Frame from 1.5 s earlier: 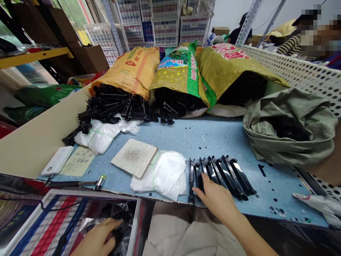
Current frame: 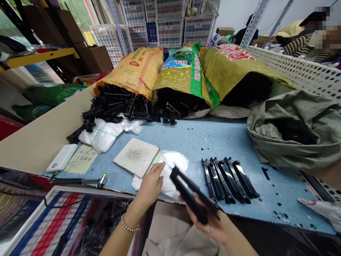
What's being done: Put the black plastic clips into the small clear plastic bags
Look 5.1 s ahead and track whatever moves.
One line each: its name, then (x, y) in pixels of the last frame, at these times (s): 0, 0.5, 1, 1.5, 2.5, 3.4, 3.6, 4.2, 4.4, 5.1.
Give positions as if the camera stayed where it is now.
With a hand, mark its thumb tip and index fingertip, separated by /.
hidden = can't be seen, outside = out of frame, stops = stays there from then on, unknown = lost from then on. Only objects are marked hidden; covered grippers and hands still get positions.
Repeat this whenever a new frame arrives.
black plastic clip set: (193, 193) (181, 194) (114, 227) hidden hidden hidden hidden hidden hidden hidden
black plastic clip set: (212, 179) (212, 179) (212, 177) (204, 181) (184, 173) (177, 188) (128, 216) hidden hidden hidden
black plastic clip set: (228, 180) (228, 180) (228, 180) (228, 180) (228, 180) (228, 180) (225, 176) (213, 179) (208, 173) (186, 167)
small clear plastic bag: (167, 171) (169, 178) (109, 213) hidden hidden hidden hidden hidden hidden hidden
small clear plastic bag: hidden hidden hidden (172, 171) (167, 174) (175, 181) (126, 208) hidden hidden hidden
left hand: (157, 178)/(167, 166) (164, 200)/(177, 179) (118, 232)/(125, 218) (181, 186)/(181, 187) (168, 180)/(163, 180) (179, 222)/(187, 206) (130, 230)/(136, 225) (177, 180)/(179, 181) (175, 177)/(171, 180) (156, 174)/(159, 176)
right hand: (193, 196)/(184, 199) (181, 189)/(178, 192) (210, 186)/(211, 178) (210, 187)/(207, 182) (185, 179)/(182, 183) (183, 203)/(177, 199) (219, 187)/(216, 179) (218, 186)/(214, 178) (207, 185)/(203, 185) (185, 176)/(182, 174)

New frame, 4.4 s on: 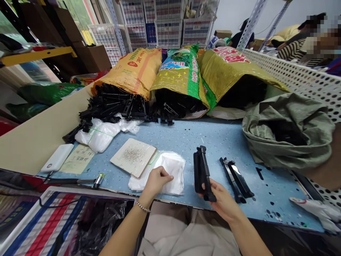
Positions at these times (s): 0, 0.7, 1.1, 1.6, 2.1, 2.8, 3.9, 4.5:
black plastic clip set: (202, 173) (181, 167) (174, 194) (168, 190) (108, 231) hidden hidden hidden
black plastic clip set: (237, 179) (237, 179) (237, 179) (237, 179) (232, 174) (207, 178) (194, 173) (187, 187)
small clear plastic bag: (169, 172) (163, 172) (165, 171) (168, 181) (112, 221) hidden hidden hidden
left hand: (171, 176)/(168, 180) (152, 174)/(156, 176) (153, 182)/(163, 165) (176, 221)/(184, 200) (105, 236)/(112, 228) (175, 175)/(174, 178) (165, 179)/(174, 177) (171, 193)/(183, 176)
right hand: (202, 185)/(199, 185) (182, 176)/(178, 174) (188, 203)/(175, 206) (171, 202)/(169, 203) (225, 181)/(224, 172) (207, 187)/(202, 186) (191, 181)/(189, 182) (190, 190)/(182, 195)

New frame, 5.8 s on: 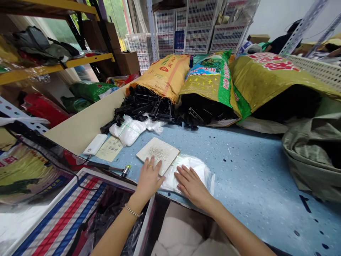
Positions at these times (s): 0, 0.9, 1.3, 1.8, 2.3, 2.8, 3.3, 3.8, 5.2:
stack of clear plastic bags: (184, 175) (185, 177) (181, 174) (173, 166) (173, 165) stops
square speckled tile: (158, 154) (160, 157) (157, 156) (146, 152) stops
green and gold woven sack: (208, 85) (208, 85) (208, 85) (208, 85) (209, 79) (213, 86) (216, 91) stops
black plastic clip set: hidden hidden hidden hidden hidden hidden hidden (203, 130) (234, 193)
left hand: (161, 177)/(160, 165) (161, 175)/(158, 166) (166, 185)/(165, 165) (162, 169)/(163, 154) (183, 98)/(179, 98) (181, 108)/(182, 109) (186, 115)/(187, 117) (195, 131)/(191, 136) (219, 191)/(218, 180)
right hand: (179, 187)/(174, 175) (203, 179)/(203, 170) (189, 177)/(191, 163) (195, 157)/(195, 147) (232, 106)/(235, 106) (239, 117)/(241, 123) (252, 127)/(248, 132) (200, 146)/(200, 146) (212, 145)/(211, 143)

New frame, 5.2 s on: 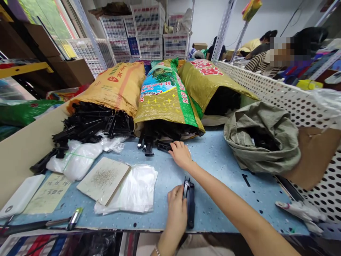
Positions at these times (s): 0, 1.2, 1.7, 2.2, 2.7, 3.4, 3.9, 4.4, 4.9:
black plastic clip set: (189, 203) (218, 200) stops
black plastic clip set: (165, 147) (163, 184) (204, 204) stops
black plastic clip set: hidden hidden (171, 135) (173, 184) (159, 181) (187, 202) stops
black plastic clip set: hidden hidden hidden hidden hidden (175, 165) (175, 193) (161, 185) (173, 201)
left hand: (184, 199)/(182, 186) (164, 175)/(162, 168) (169, 182)/(164, 172) (177, 181)/(169, 168) (161, 173)/(164, 177) (170, 170)/(175, 168) (174, 178)/(176, 174) (161, 175)/(161, 170) (168, 193)/(165, 181)
right hand: (171, 152)/(171, 150) (175, 195)/(180, 198) (176, 147)/(176, 139) (178, 169)/(177, 170) (173, 177)/(177, 180) (187, 177)/(184, 173) (177, 172)/(178, 171) (177, 185)/(181, 190) (191, 135)/(196, 134)

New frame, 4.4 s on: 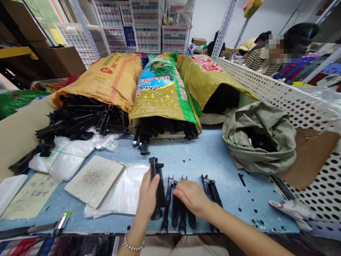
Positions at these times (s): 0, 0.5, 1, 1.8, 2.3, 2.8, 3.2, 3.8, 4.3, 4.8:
black plastic clip set: (212, 198) (212, 198) (212, 198) (212, 198) (212, 198) (212, 198) (212, 198) (212, 198) (213, 202) (211, 190)
black plastic clip set: (157, 186) (170, 202) (170, 202) hidden hidden hidden hidden hidden (166, 198) (166, 198)
black plastic clip set: hidden (189, 134) (185, 141) (200, 245) (193, 255) (193, 255) (165, 205) (164, 215) (154, 209) (162, 252)
left hand: (158, 176)/(158, 170) (164, 194)/(161, 181) (166, 194)/(165, 181) (173, 182)/(175, 184) (169, 184)/(166, 178) (172, 233)/(187, 229) (175, 222)/(171, 200) (163, 197)/(169, 195) (154, 190)/(157, 191) (158, 209)/(166, 229)
right hand: (174, 186)/(178, 190) (189, 133)/(194, 132) (185, 138)/(185, 141) (179, 172)/(175, 175) (169, 167)/(165, 167) (163, 175)/(159, 176) (175, 168)/(170, 168) (174, 205)/(174, 210) (210, 195)/(207, 183) (184, 227)/(169, 215)

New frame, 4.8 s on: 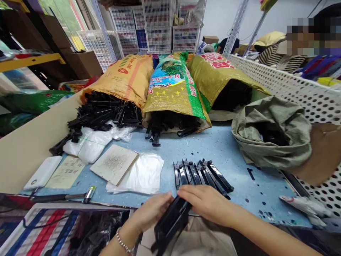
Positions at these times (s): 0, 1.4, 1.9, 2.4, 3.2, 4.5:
black plastic clip set: (180, 175) (180, 175) (180, 175) (180, 175) (175, 181) (152, 171)
black plastic clip set: (172, 220) (154, 149) (158, 157) (155, 184) (110, 223) hidden
small clear plastic bag: hidden (147, 173) (146, 172) (145, 168) (106, 231) hidden
left hand: (168, 187)/(175, 205) (147, 175)/(147, 180) (133, 179)/(140, 168) (134, 191)/(142, 168) (110, 218)/(116, 211) (150, 177)/(147, 180)
right hand: (192, 204)/(178, 192) (156, 156)/(155, 158) (162, 165)/(156, 171) (162, 180)/(150, 196) (178, 192)/(180, 175) (154, 179)/(153, 179)

